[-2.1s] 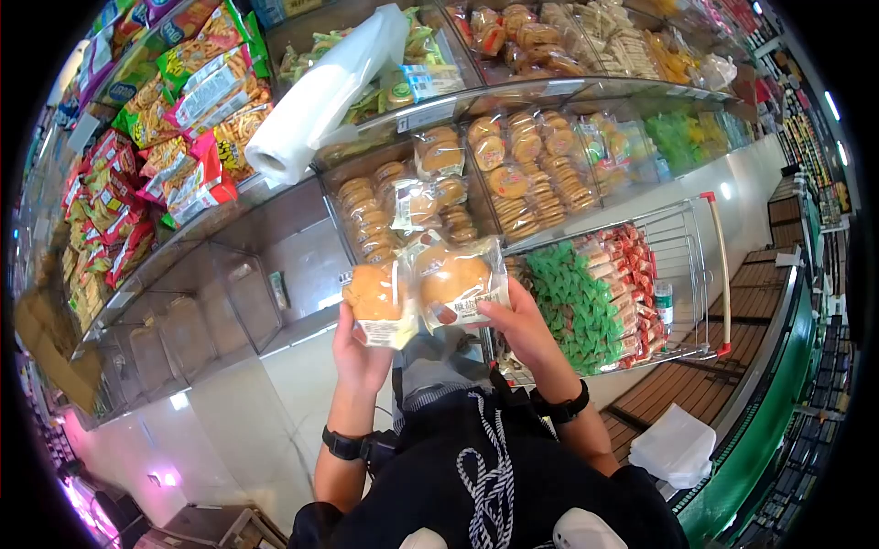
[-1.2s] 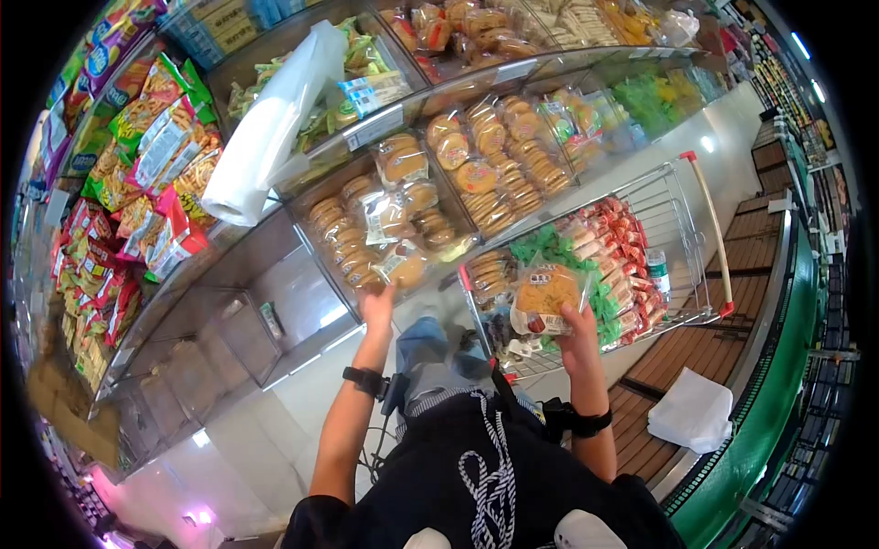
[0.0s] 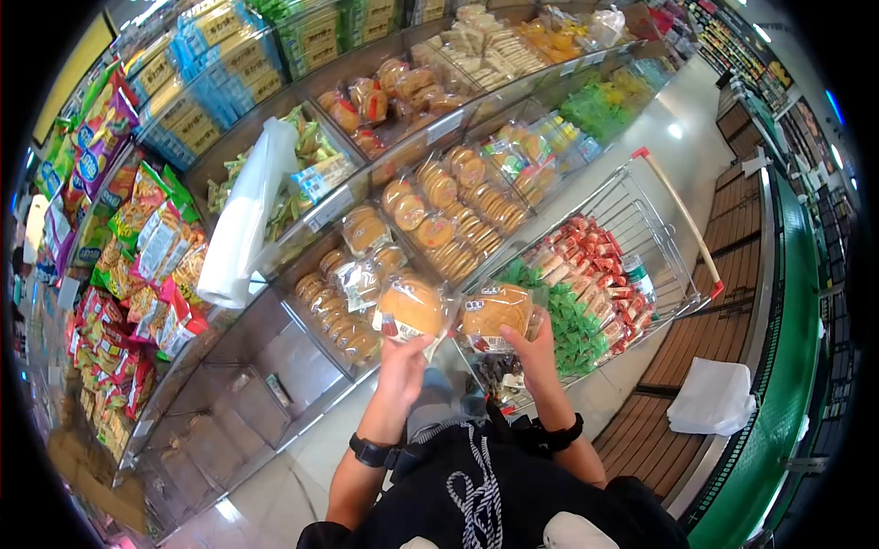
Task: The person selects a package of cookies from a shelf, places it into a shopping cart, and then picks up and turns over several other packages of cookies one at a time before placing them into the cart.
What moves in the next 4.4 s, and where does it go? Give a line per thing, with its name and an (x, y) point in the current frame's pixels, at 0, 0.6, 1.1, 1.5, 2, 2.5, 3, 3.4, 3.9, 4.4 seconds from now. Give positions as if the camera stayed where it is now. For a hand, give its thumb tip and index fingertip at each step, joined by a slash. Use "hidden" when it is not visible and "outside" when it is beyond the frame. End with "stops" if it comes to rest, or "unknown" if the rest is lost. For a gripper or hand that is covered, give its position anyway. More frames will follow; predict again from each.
stack of wrapped round cookies: (497, 316) (491, 306) (520, 300) (522, 317) (491, 316) (466, 333) (473, 339) (508, 369) (511, 381) (523, 361)
wrapped round cookie pack: (412, 310) (478, 312) hidden hidden hidden hidden hidden hidden hidden hidden
wrapped round cookie pack: (360, 284) (360, 284) (360, 284) (360, 286) (409, 330) (458, 351) hidden hidden hidden hidden
left hand: (424, 332)/(414, 309) (490, 342)/(477, 316) (390, 308)/(384, 304) (373, 308)/(353, 272) (393, 329)/(397, 311) (448, 337)/(430, 293) (463, 353)/(442, 301) (514, 410)/(497, 318) (514, 387)/(482, 358) (529, 385)/(496, 348)
right hand: (505, 328)/(523, 303) (525, 308)/(503, 294) (541, 312)/(519, 301) (535, 329)/(531, 308) (490, 334)/(515, 303) (488, 331)/(488, 312) (487, 390)/(503, 307) (519, 429)/(532, 336) (539, 412)/(531, 354) (545, 375)/(536, 342)

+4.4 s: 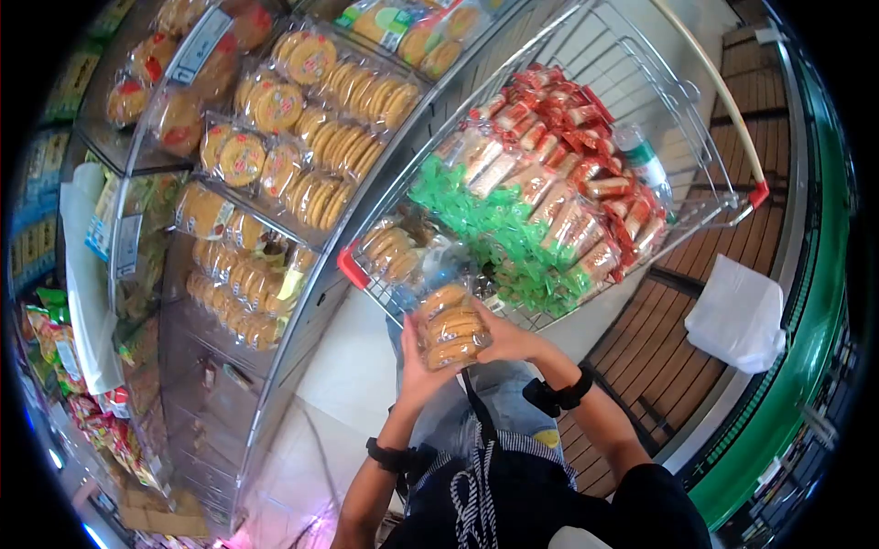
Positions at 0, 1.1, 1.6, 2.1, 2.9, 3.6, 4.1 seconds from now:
stack of wrapped round cookies: (450, 327) (502, 308) (447, 307) (420, 292) (415, 282) (422, 297) (422, 297)
wrapped round cookie pack: hidden (433, 259) (415, 238) (415, 238) (415, 238) hidden hidden
left hand: (461, 365)/(405, 315) (438, 280)/(428, 276) (432, 329)/(406, 293) (415, 292)/(387, 274) (435, 293)/(396, 274) (273, 305)/(224, 274) (278, 312)/(235, 271)
right hand: (475, 361)/(468, 295) (516, 317)/(503, 294) (459, 323)/(448, 272) (438, 317)/(418, 263) (428, 300)/(425, 260) (461, 354)/(461, 301) (463, 380)/(479, 326)

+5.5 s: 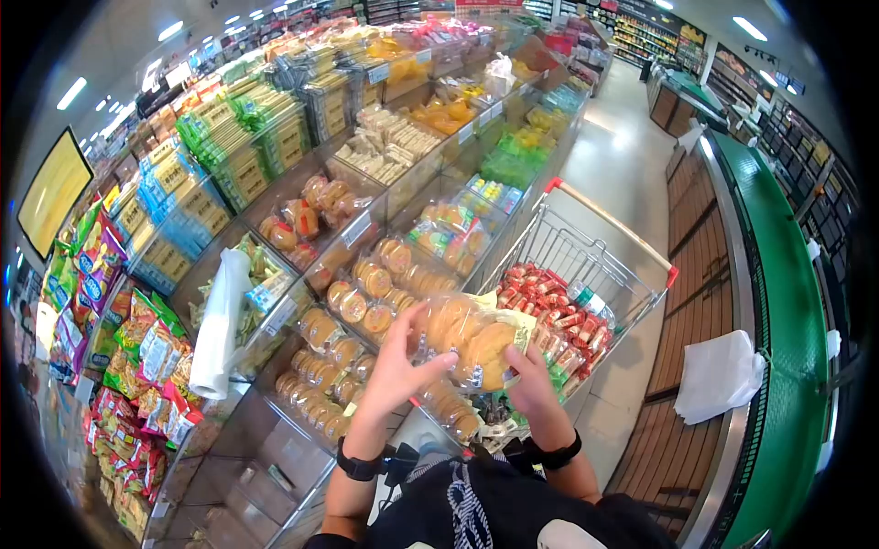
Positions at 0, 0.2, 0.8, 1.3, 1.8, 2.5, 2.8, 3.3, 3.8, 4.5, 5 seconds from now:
stack of yellow-label cookie packs: (474, 340) (472, 334) (476, 330) (480, 339) (487, 352) (494, 342) (492, 387) (485, 435) (484, 439) (479, 438) (490, 439)
left hand: (454, 359)/(425, 304) (445, 344)/(418, 301) (424, 329)/(399, 292) (428, 336)/(416, 313) (447, 353)/(440, 328) (507, 373)/(466, 310) (499, 391)/(476, 358) (499, 438)/(484, 401) (499, 443)/(484, 418) (426, 417)/(416, 409) (325, 379)/(301, 357)
right hand: (505, 346)/(497, 328) (531, 335)/(507, 326) (533, 337)/(506, 326) (533, 340)/(500, 330) (535, 352)/(505, 341) (514, 356)/(514, 326) (524, 381)/(522, 362) (542, 429)/(544, 424) (529, 427)/(531, 419) (486, 442)/(486, 424) (491, 443)/(495, 417)

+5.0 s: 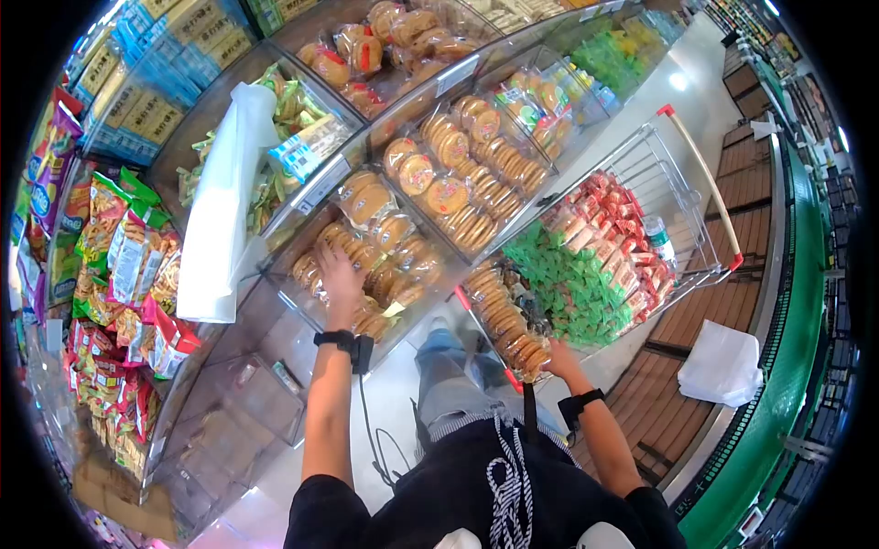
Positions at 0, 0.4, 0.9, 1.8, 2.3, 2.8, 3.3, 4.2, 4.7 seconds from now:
stack of yellow-label cookie packs: (347, 247) (354, 251) (353, 252) (346, 246) (435, 298) (626, 315) (669, 322) (632, 327) (650, 316)
left hand: (364, 268)/(335, 238) (367, 269)/(339, 228) (368, 271)/(343, 226) (359, 270)/(338, 220) (433, 350)/(397, 264) (624, 396)/(620, 275) (674, 406)/(646, 297) (617, 336)/(593, 288) (606, 332)/(575, 285)
right hand: (540, 369)/(549, 340) (528, 413)/(513, 407) (536, 415)/(530, 387) (533, 375)/(532, 358) (497, 371)/(516, 286) (643, 370)/(623, 314) (709, 357)/(678, 310) (686, 363)/(688, 344) (712, 363)/(721, 327)

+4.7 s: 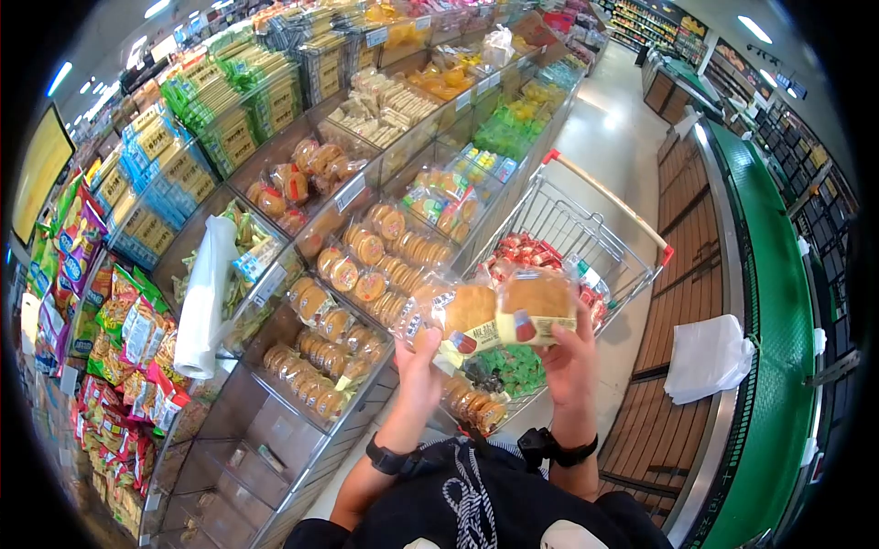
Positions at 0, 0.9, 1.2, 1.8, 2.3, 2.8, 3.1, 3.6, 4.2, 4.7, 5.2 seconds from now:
stack of yellow-label cookie packs: (490, 314) (488, 324) (515, 320) (483, 327) (498, 328) (486, 327) (509, 326) (496, 315) (474, 333) (472, 328) (468, 329)
left hand: (437, 331)/(417, 308) (428, 323)/(430, 316) (427, 318)/(428, 312) (398, 315)/(422, 312) (422, 322)/(439, 314) (422, 329)/(426, 310) (469, 379)/(494, 350) (451, 368)/(427, 304) (419, 335)/(435, 325) (411, 333)/(415, 328) (407, 339)/(413, 332)
right hand: (555, 327)/(564, 296) (546, 332)/(529, 314) (573, 336)/(551, 305) (552, 333)/(525, 320) (553, 339)/(526, 313) (530, 335)/(527, 291) (539, 314)/(510, 296) (548, 316)/(516, 297) (510, 340)/(521, 312) (515, 330)/(527, 310) (509, 353)/(532, 316)

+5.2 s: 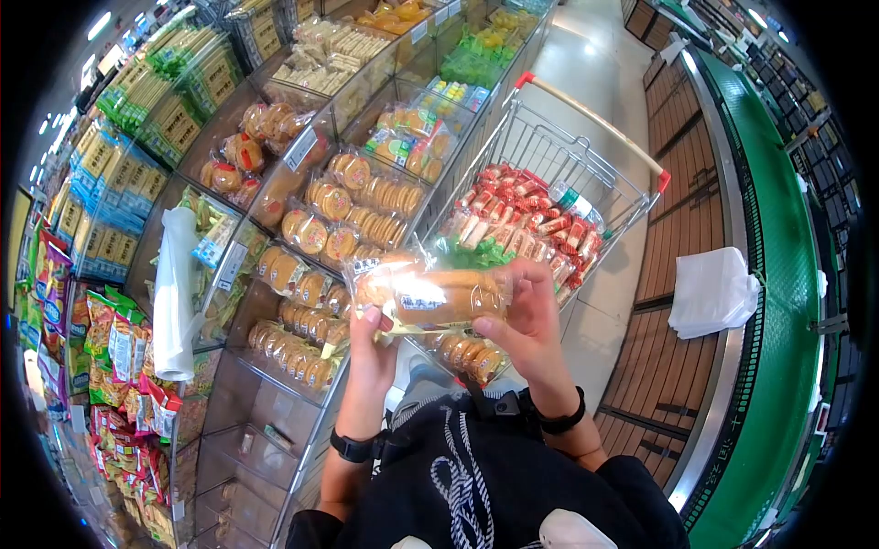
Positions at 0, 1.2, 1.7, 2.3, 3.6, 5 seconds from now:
stack of yellow-label cookie packs: (429, 291) (418, 289) (424, 286) (425, 289) (452, 267) (428, 278)
left hand: (364, 308)/(375, 296) (370, 318)/(369, 291) (368, 312)/(374, 295) (373, 311)/(375, 293) (343, 285)/(387, 252) (376, 299)/(383, 259)
right hand: (475, 323)/(502, 271) (475, 295)/(446, 276) (475, 287)/(471, 277) (471, 297)/(468, 269) (478, 301)/(479, 251) (455, 320)/(451, 269)

